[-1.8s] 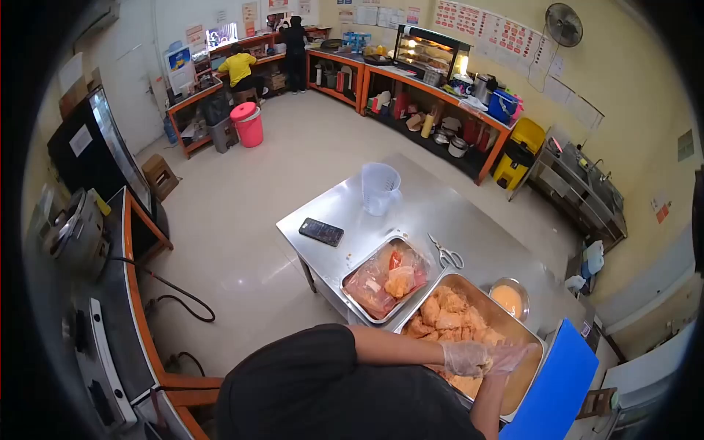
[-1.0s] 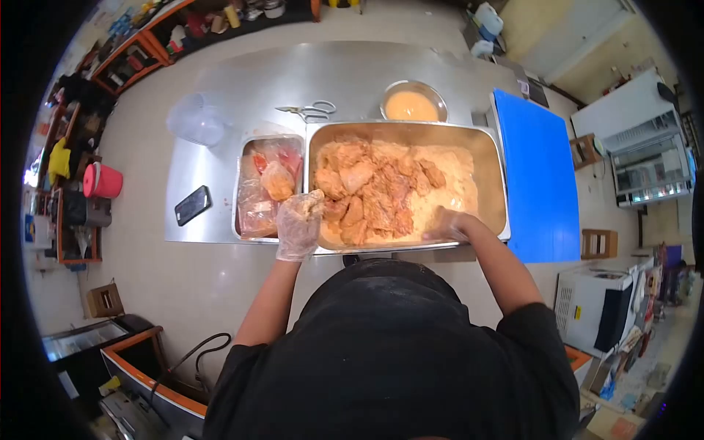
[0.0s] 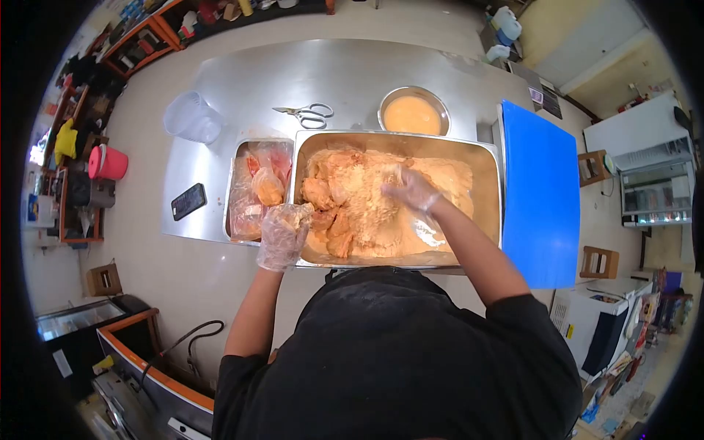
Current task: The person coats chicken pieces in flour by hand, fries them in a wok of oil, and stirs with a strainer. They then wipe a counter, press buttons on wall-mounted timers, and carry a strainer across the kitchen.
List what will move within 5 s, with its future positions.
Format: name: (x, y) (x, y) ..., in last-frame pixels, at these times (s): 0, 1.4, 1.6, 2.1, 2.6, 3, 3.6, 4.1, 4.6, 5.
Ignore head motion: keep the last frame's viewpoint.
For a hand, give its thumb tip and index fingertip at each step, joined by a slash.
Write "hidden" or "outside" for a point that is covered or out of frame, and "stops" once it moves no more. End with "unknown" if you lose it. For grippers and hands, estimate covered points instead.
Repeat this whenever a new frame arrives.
pile of chicken pieces: (352, 201) (348, 204) (358, 203) (377, 205) (379, 204) (378, 202) (385, 202) (394, 198) (395, 194) (390, 203)
left hand: (306, 222)/(309, 209) (301, 225)/(303, 218) (325, 234)/(314, 234) (361, 210)/(362, 218) (331, 229)/(339, 211) (358, 239)/(354, 212) (353, 160)/(365, 172) (375, 207)/(356, 210) (339, 177)/(329, 171) (350, 176)/(360, 181)
right hand: (381, 185)/(381, 174) (357, 241)/(359, 227) (400, 236)/(386, 222) (384, 218)/(393, 189) (436, 218)/(444, 210) (406, 244)/(393, 198) (398, 190)/(397, 186) (398, 231)/(395, 214) (440, 177)/(439, 163) (424, 182)/(413, 183)

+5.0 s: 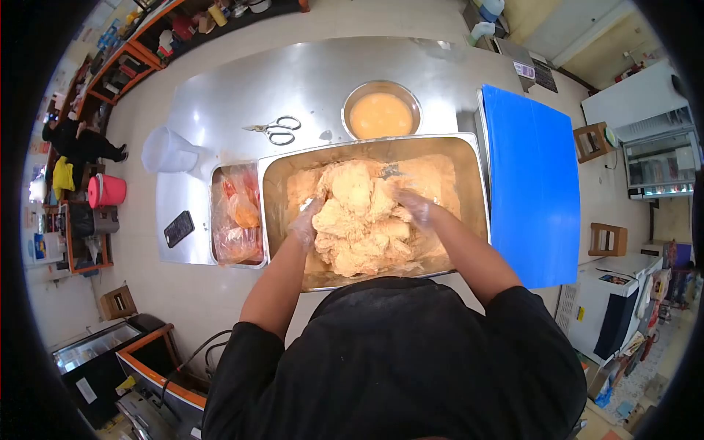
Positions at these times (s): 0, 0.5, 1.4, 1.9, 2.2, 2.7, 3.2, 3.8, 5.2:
left hand: (317, 193)/(332, 195) (352, 242)/(353, 240) (338, 185)/(342, 189) (327, 249)/(322, 236) (348, 250)/(350, 232) (336, 196)/(316, 194) (326, 194)/(314, 197) (347, 254)/(348, 228) (350, 255)/(354, 232)
right hand: (392, 193)/(385, 191) (368, 254)/(383, 216) (361, 200)/(361, 186) (392, 230)/(399, 222) (369, 252)/(360, 212) (397, 170)/(404, 160) (409, 188)/(414, 189) (388, 251)/(386, 213) (374, 247)/(389, 221)

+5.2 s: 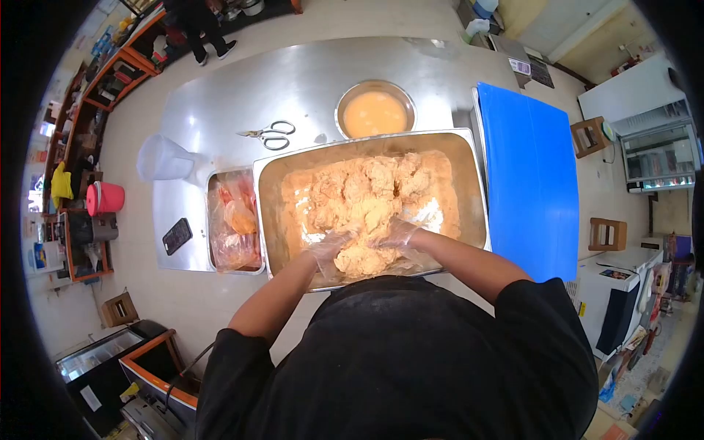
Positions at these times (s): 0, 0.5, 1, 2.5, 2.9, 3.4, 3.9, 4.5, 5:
left hand: (347, 258)/(351, 235) (321, 217)/(322, 190) (334, 187)/(349, 197) (338, 193)/(337, 194) (315, 223)/(311, 208) (316, 238)/(311, 230) (330, 244)/(331, 226) (349, 196)/(351, 197) (318, 226)/(310, 217)
right hand: (371, 251)/(386, 224) (413, 195)/(423, 177) (393, 199)/(391, 191) (372, 203)/(377, 189) (409, 218)/(414, 219) (392, 248)/(388, 227) (393, 240)/(378, 211) (364, 196)/(368, 171) (420, 232)/(422, 211)

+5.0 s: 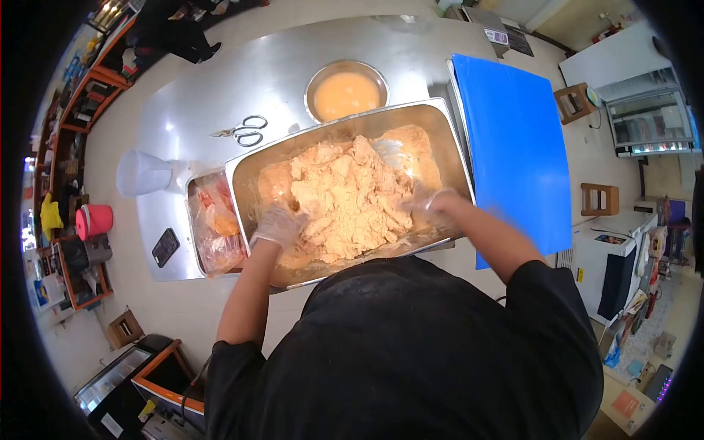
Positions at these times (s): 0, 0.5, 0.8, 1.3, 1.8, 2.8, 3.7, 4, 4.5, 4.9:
pile of chicken pieces: (350, 198) (332, 201) (330, 199) (336, 207) (335, 202) stops
left hand: (300, 218)/(292, 210) (315, 226)/(307, 217) (292, 196)/(294, 189) (313, 197)/(307, 195) (315, 264)/(315, 241) (323, 194)/(310, 181) (316, 233)/(321, 226) (331, 238)/(327, 212) (303, 197)/(294, 178) (307, 180)/(307, 182)
right hand: (406, 212)/(406, 191) (354, 227)/(349, 196) (384, 198)/(367, 162) (344, 194)/(347, 180) (383, 237)/(371, 212) (343, 183)/(347, 155) (358, 227)/(363, 210) (364, 225)/(358, 190) (366, 171)/(364, 137) (345, 182)/(347, 161)

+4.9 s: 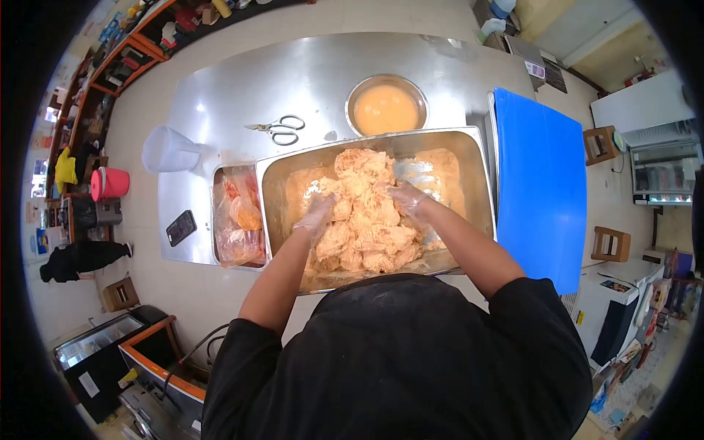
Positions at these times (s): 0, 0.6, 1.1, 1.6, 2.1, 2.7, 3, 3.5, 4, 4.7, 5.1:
large steel tray of flour: (376, 209) (376, 209) (376, 209) (376, 209) (376, 209) (376, 209) (376, 209) (376, 209) (376, 209) (376, 214) (369, 225)
pile of chicken pieces: (364, 213) (365, 210) (368, 210) (373, 218) (372, 215) (374, 223) (374, 218) (367, 219) (367, 219) (606, 400) (606, 400)
left hand: (340, 192)/(338, 192) (358, 242)/(346, 224) (358, 245)/(354, 226) (307, 200)/(303, 191) (364, 206)/(351, 190) (333, 221)/(330, 210) (351, 252)/(345, 243) (351, 255)/(348, 231) (314, 252)/(311, 240) (277, 242)/(272, 241) (279, 320)/(277, 317)
right hand: (377, 201)/(380, 179) (369, 255)/(377, 225) (386, 250)/(382, 210) (438, 212)/(450, 196) (380, 190)/(387, 180) (425, 199)/(423, 188) (407, 258)/(394, 249) (368, 252)/(370, 209) (416, 247)/(418, 217) (475, 188)/(479, 184) (393, 171)/(388, 166)

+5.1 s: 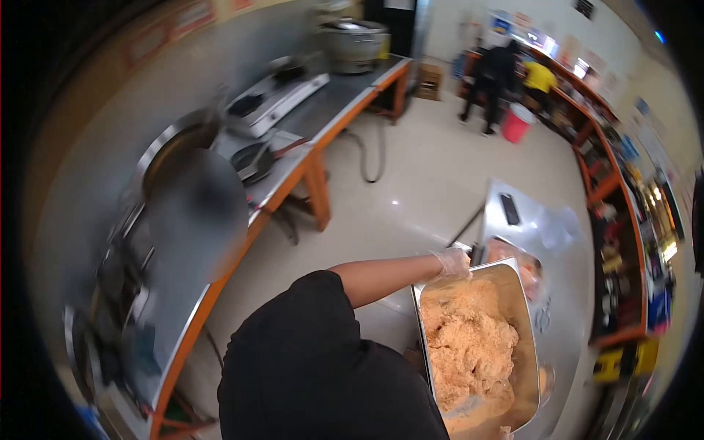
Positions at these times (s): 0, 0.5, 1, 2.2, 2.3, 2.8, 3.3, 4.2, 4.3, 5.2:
large steel tray of flour: (477, 352) (467, 319) (227, 397) (248, 438) (245, 434) outside outside outside outside outside
round mesh strainer with wire handle: hidden (111, 356) (111, 356) (111, 356) (111, 356) (111, 334) (107, 335) (105, 330) (107, 345) hidden
left hand: (463, 271)/(457, 267) (367, 344)/(355, 340) outside outside outside outside outside outside outside outside
right hand: (506, 374)/(506, 372) (521, 270)/(514, 266) (285, 309)/(283, 306) outside outside/(171, 434) (158, 411)/(163, 411) (168, 427)/(146, 398) (137, 402)/(137, 404) (138, 405)/(137, 407) unknown

